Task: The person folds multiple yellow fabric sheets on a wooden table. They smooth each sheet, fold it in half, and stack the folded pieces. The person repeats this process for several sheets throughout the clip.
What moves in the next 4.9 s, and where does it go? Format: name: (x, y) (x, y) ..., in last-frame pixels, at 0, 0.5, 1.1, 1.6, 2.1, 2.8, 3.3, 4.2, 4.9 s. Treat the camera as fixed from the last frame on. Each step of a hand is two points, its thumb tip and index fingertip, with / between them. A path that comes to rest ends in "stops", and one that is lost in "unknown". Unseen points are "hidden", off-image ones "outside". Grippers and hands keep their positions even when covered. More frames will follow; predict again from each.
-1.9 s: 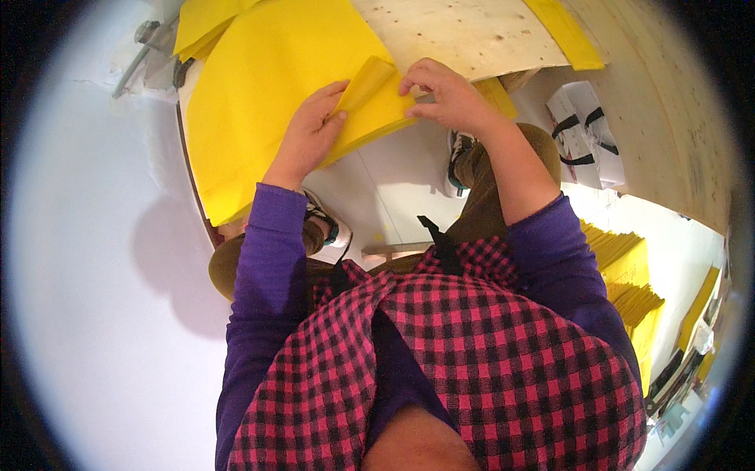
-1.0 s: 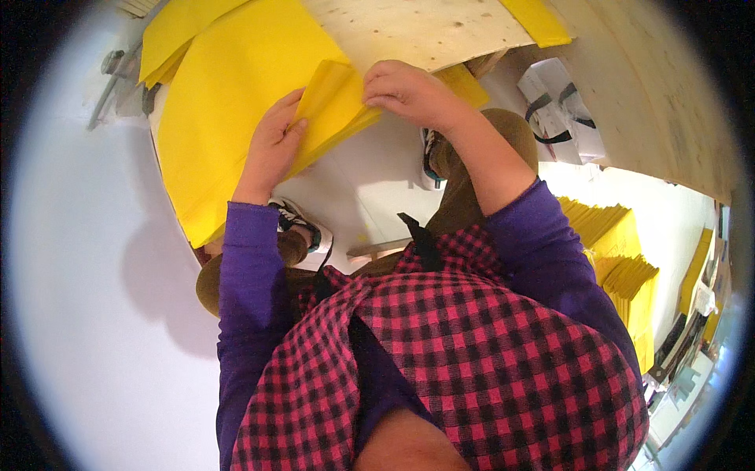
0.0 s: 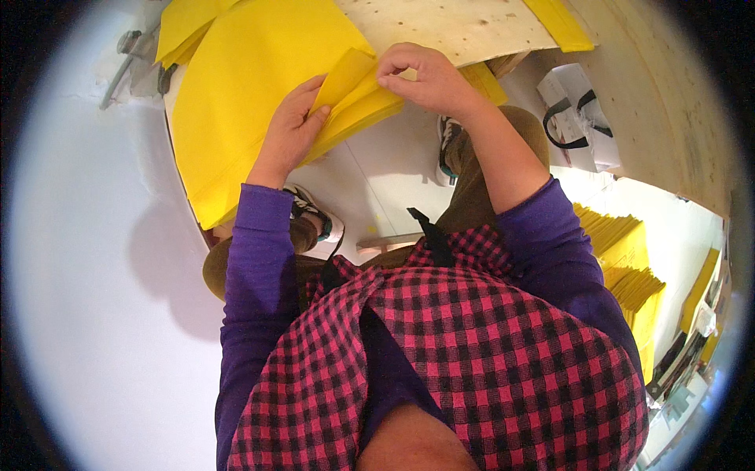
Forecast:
bunch of yellow fabric sheets: (267, 68) (264, 65) (259, 69) (249, 87) (248, 98) (239, 97) (245, 91) (255, 85) (255, 82)
left hand: (328, 107)/(332, 88) (334, 111)/(334, 88) (328, 107)/(332, 85) (275, 155)/(273, 115) (205, 210)/(202, 184) (177, 188)/(177, 176) (183, 168)/(179, 159) (198, 171)/(174, 159) (204, 169)/(178, 156)
right hand: (382, 80)/(385, 76) (367, 66)/(369, 61) (372, 70)/(362, 44) (367, 68)/(357, 56) (371, 61)/(360, 52) (373, 39)/(371, 35) (370, 34)/(371, 31) (364, 37)/(384, 44) (367, 43)/(378, 23)

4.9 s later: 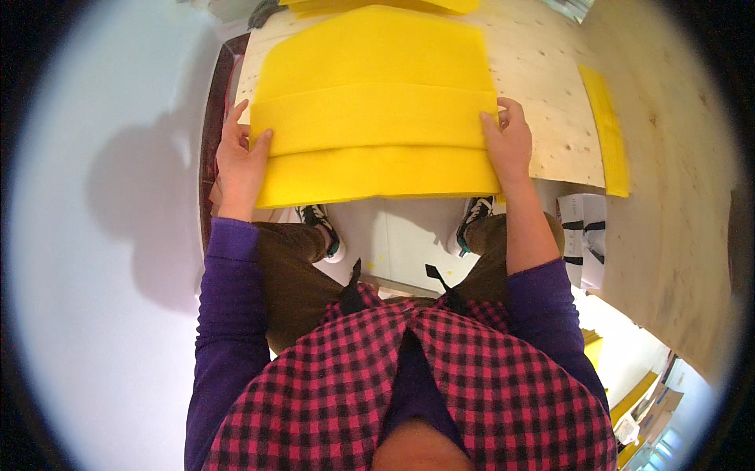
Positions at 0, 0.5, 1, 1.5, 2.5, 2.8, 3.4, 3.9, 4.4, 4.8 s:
bunch of yellow fabric sheets: (375, 85) (376, 78) (378, 80) (368, 74) (371, 77) (373, 77) (372, 79) (374, 76) (382, 78) (395, 95)
left hand: (268, 134)/(247, 104) (273, 130)/(256, 100) (273, 129)/(258, 99) (408, 129)/(410, 89) (328, 112)/(301, 81) (328, 111)/(302, 81) (273, 144)/(278, 138) (255, 122)/(266, 119) (272, 95)/(273, 86) (281, 111)/(286, 96)
right hand: (483, 115)/(499, 103) (412, 91)/(435, 53) (431, 104)/(465, 78) (441, 106)/(477, 81) (405, 99)/(436, 62) (414, 124)/(440, 87) (503, 146)/(493, 146) (501, 121)/(492, 123) (496, 106)/(493, 109) (502, 131)/(495, 132)

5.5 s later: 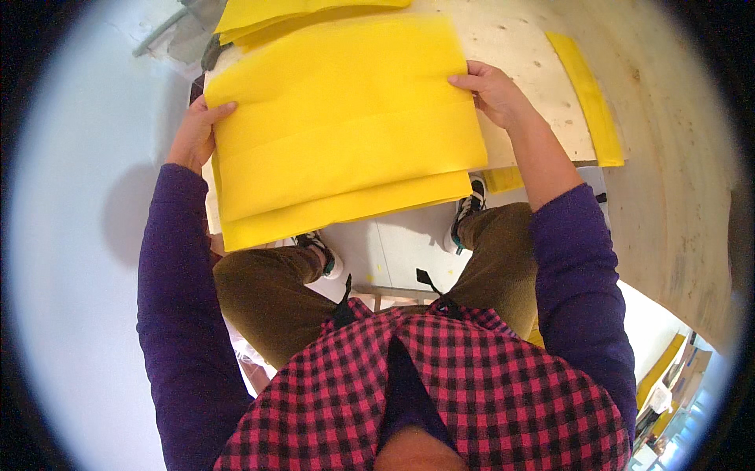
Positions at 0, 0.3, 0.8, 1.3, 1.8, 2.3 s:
bunch of yellow fabric sheets: (342, 104) (346, 123) (350, 144) (351, 150) (354, 145) (361, 140)
left hand: (233, 104)/(237, 90) (222, 134)/(224, 126) (242, 169)/(236, 134) (205, 156)/(209, 121) (274, 115)/(278, 78) (277, 121)/(291, 104)
right hand: (448, 76)/(442, 71) (459, 88)/(454, 79) (456, 95)/(456, 88) (459, 89)/(455, 87) (457, 88)/(455, 89) (458, 87)/(450, 80)

